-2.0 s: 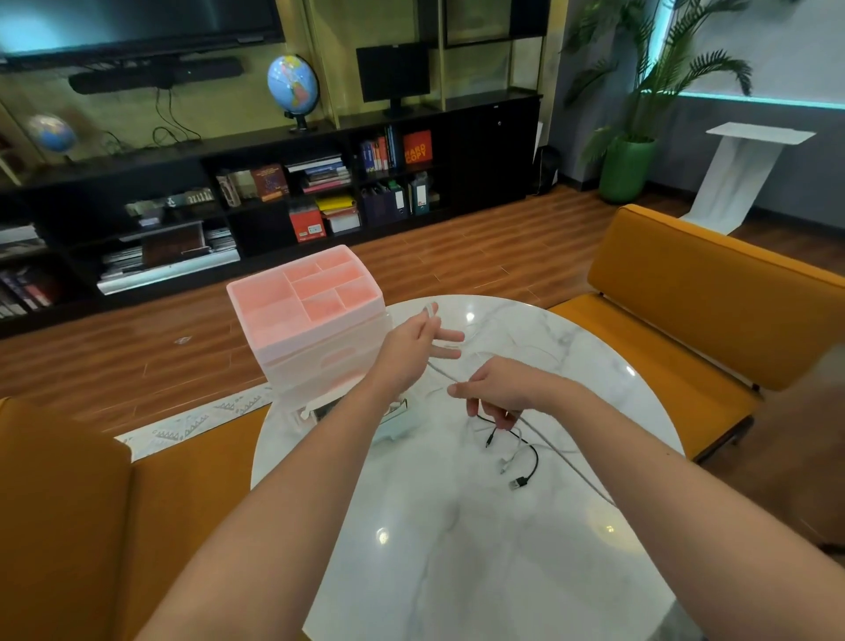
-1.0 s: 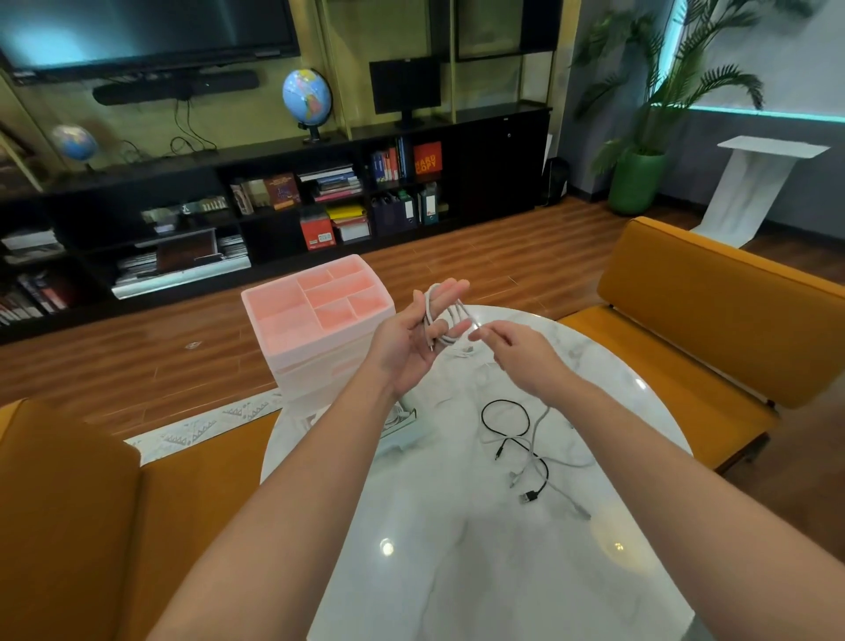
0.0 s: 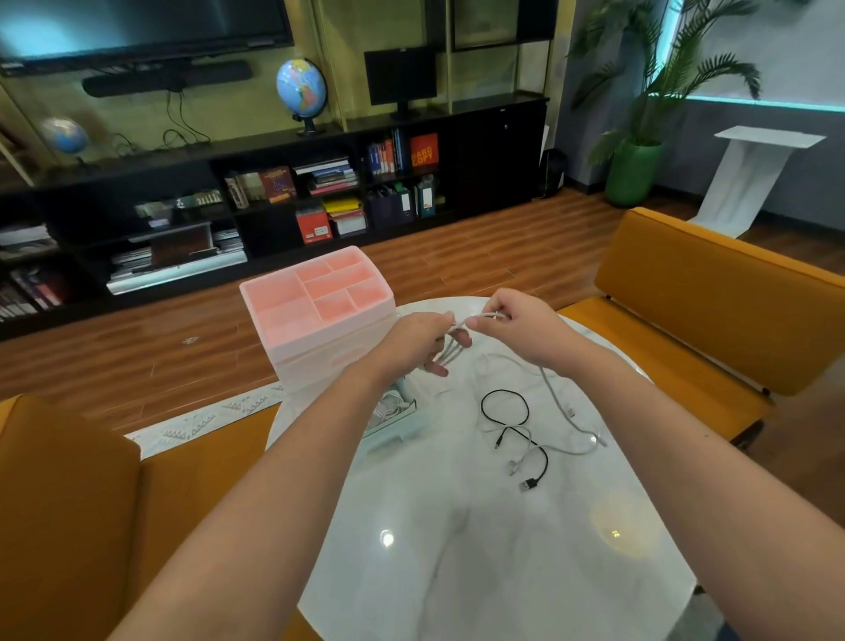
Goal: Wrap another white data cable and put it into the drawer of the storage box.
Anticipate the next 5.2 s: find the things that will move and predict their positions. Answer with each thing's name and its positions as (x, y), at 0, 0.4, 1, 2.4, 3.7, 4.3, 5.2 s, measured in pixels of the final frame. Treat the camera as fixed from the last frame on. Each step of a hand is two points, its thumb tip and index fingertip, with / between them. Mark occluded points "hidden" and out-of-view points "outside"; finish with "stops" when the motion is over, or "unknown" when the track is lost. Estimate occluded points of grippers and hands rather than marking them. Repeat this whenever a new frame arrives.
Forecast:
white data cable: (456, 338) (457, 313) (435, 333) (458, 359) (473, 353) (466, 345) (462, 347)
left hand: (452, 309)/(468, 342) (437, 294)/(462, 298) (433, 290)/(453, 301) (443, 335)/(435, 348) (460, 325)/(461, 344) (450, 322)/(448, 339) (441, 320)/(454, 330)
right hand: (467, 314)/(483, 323) (499, 299)/(483, 315) (448, 353)/(455, 387) (483, 340)/(473, 334) (472, 344)/(482, 331) (467, 335)/(471, 330) (489, 338)/(492, 322)

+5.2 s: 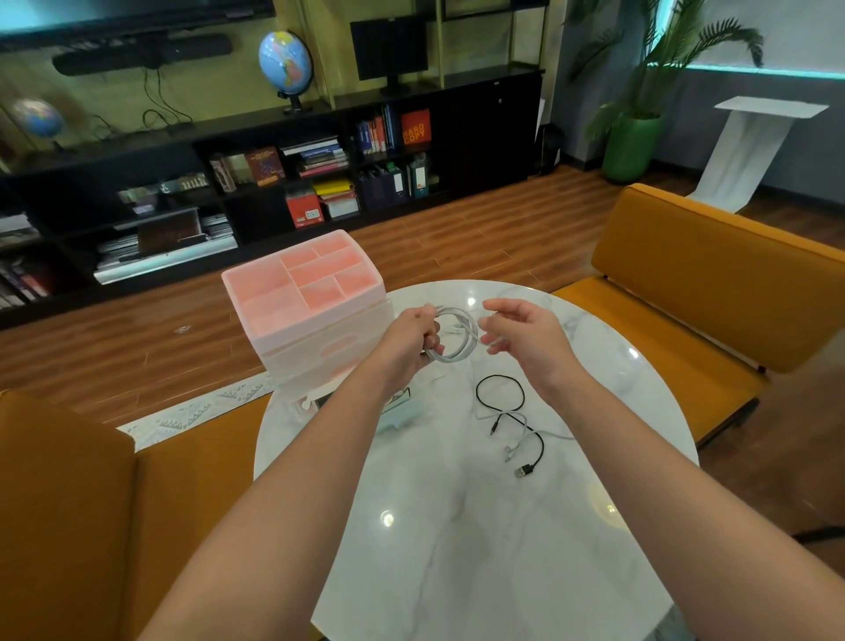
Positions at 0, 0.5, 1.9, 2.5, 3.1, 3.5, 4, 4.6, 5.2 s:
white data cable: (453, 334) (467, 350) (459, 338) (450, 336) (449, 325) (454, 316) (463, 320) (457, 333) (443, 349)
left hand: (431, 307)/(444, 317) (457, 345)/(454, 337) (456, 325)/(460, 332) (436, 326)/(436, 327) (435, 319)/(436, 318) (441, 315)/(448, 318) (450, 316)/(450, 314) (440, 333)/(455, 293) (439, 331)/(440, 329)
right hand: (481, 325)/(484, 308) (478, 336)/(478, 335) (475, 331)/(475, 326) (474, 345)/(480, 332) (470, 363)/(474, 354) (469, 341)/(470, 334) (469, 329)/(463, 332) (453, 348)/(457, 347) (440, 363)/(458, 354)

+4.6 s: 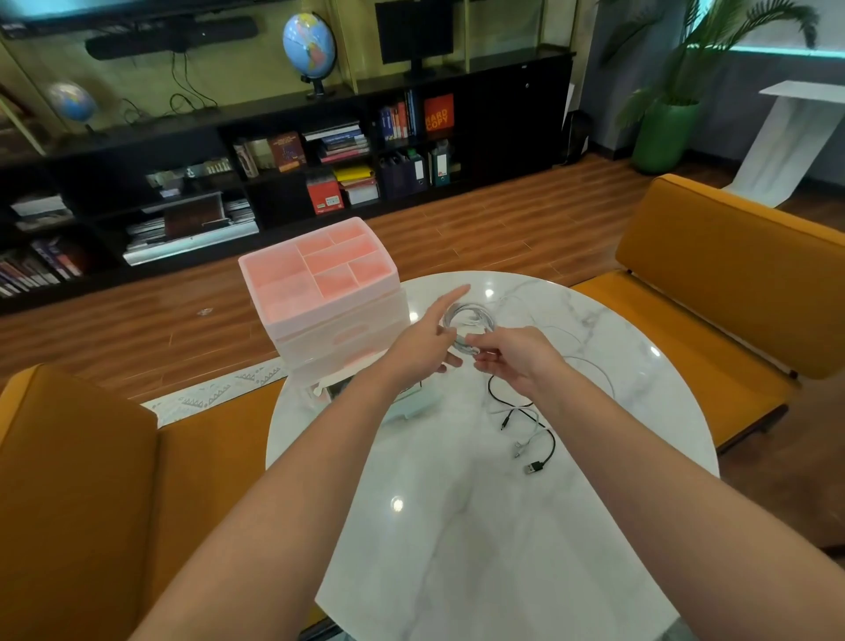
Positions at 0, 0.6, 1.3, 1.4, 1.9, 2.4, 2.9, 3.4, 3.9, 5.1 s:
white data cable: (469, 326) (454, 342) (448, 356) (450, 359) (453, 367) (451, 352) (440, 344) (422, 372) (383, 384) (358, 389)
left hand: (452, 325)/(468, 285) (451, 324)/(452, 322) (440, 322)/(437, 335) (445, 323)/(443, 336) (445, 333)/(442, 341) (433, 316)/(434, 326) (450, 358)/(429, 328) (420, 383)/(408, 358) (384, 394)/(367, 386) (348, 398)/(336, 394)
right hand: (464, 341)/(469, 340) (451, 355)/(469, 347) (464, 330)/(459, 335) (462, 333)/(456, 337) (462, 340)/(464, 336) (451, 353)/(447, 343) (456, 354)/(447, 339) (431, 379)/(429, 364) (394, 385)/(399, 381) (385, 378)/(381, 375)

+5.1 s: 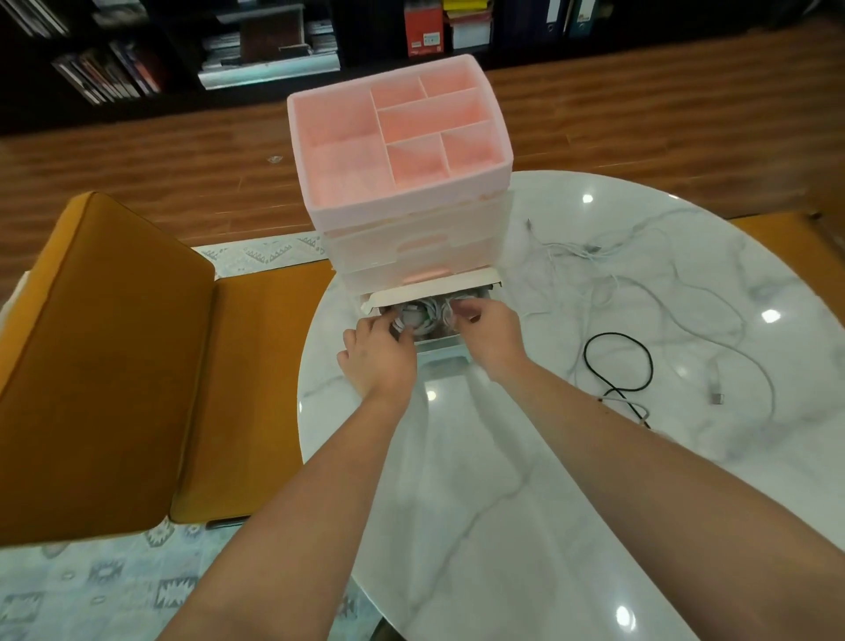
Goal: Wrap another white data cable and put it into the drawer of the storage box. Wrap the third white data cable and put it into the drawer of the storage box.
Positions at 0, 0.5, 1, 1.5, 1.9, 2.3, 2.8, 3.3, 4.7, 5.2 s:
white data cable: (733, 349) (733, 349) (730, 349) (723, 339) (688, 337) (571, 277) (579, 252) (563, 248) (587, 241) (580, 221)
left hand: (405, 324)/(392, 313) (555, 381)/(550, 386) (641, 450)/(621, 422) (644, 379)/(648, 401) (632, 264)/(681, 287) (592, 209)/(591, 175) (622, 221)/(629, 233) (604, 210)/(648, 243) (633, 234)/(651, 290) (629, 189)/(700, 200)
right hand: (458, 312)/(453, 304) (608, 372)/(583, 360) (650, 414)/(643, 404) (692, 349)/(669, 330) (604, 333)/(603, 311) (640, 296)/(624, 305) (634, 256)/(639, 281) (658, 213)/(655, 223) (693, 240)/(710, 256) (704, 230)/(663, 267)

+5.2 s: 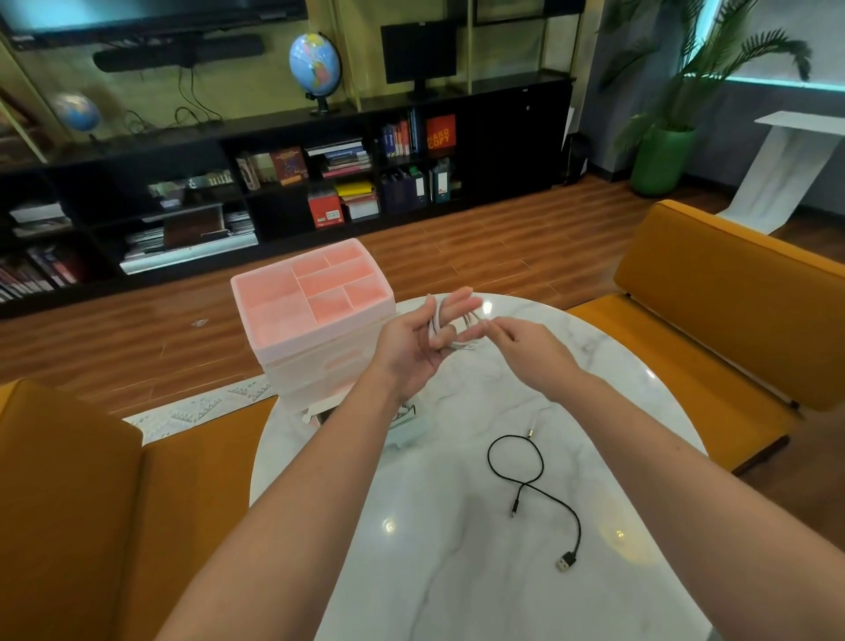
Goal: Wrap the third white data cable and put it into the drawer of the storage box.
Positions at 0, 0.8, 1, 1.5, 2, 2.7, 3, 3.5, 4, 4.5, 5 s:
white data cable: (456, 325) (457, 356) (463, 355) (462, 328) (458, 322) (453, 351) (469, 370) (474, 366) (465, 365) (471, 378) (481, 376)
left hand: (438, 302)/(473, 301) (450, 321)/(463, 338) (457, 333)/(464, 365) (451, 308)/(467, 319) (430, 300)/(452, 304) (458, 317)/(471, 328) (468, 343)/(478, 357) (464, 336)/(459, 361) (458, 329)/(460, 354) (471, 338)/(472, 364) (476, 336)/(484, 360)
right hand: (484, 315)/(477, 339) (461, 361)/(470, 383) (469, 350)/(479, 362) (490, 312)/(465, 310) (482, 341)/(479, 355) (468, 383)/(449, 386) (483, 364)/(479, 373) (521, 338)/(516, 349) (492, 362)/(486, 362) (497, 356)/(487, 360) (474, 374)/(481, 351)

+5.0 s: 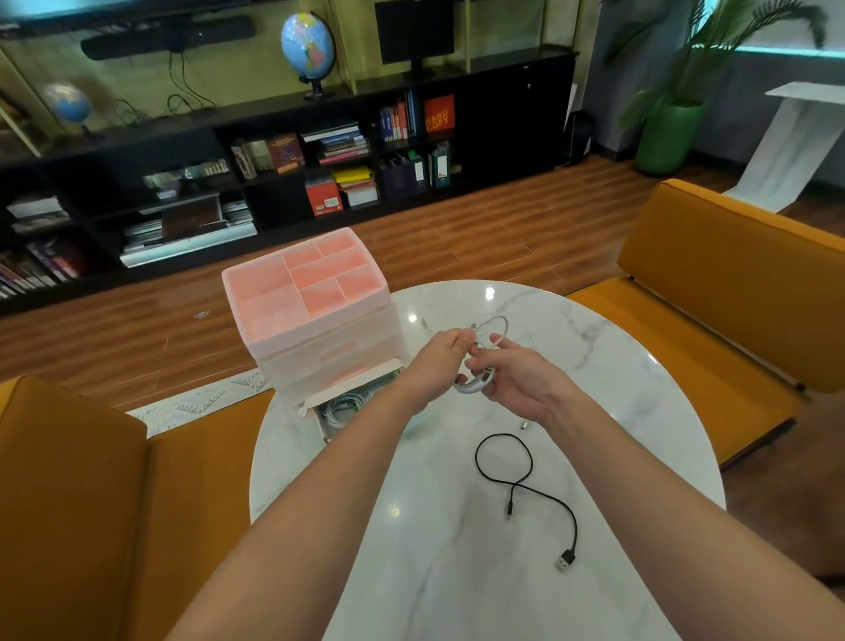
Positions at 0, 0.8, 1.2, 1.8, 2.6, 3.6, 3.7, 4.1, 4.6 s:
white data cable: (475, 367) (468, 355) (447, 330) (470, 346) (469, 356) (461, 373) stops
left hand: (470, 327)/(479, 351) (450, 324)/(463, 347) (415, 301)/(434, 320) (446, 312)/(462, 334) (450, 321)/(463, 348) (457, 353)/(457, 357) (454, 352)/(454, 356) (458, 359)/(456, 356) (464, 362)/(453, 358)
right hand: (469, 366)/(476, 342) (475, 362)/(483, 358) (485, 380)/(483, 363) (494, 387)/(485, 370) (492, 361)/(470, 359) (468, 364)/(474, 386) (465, 361)/(470, 384) (470, 354)/(465, 374) (472, 356)/(467, 380)

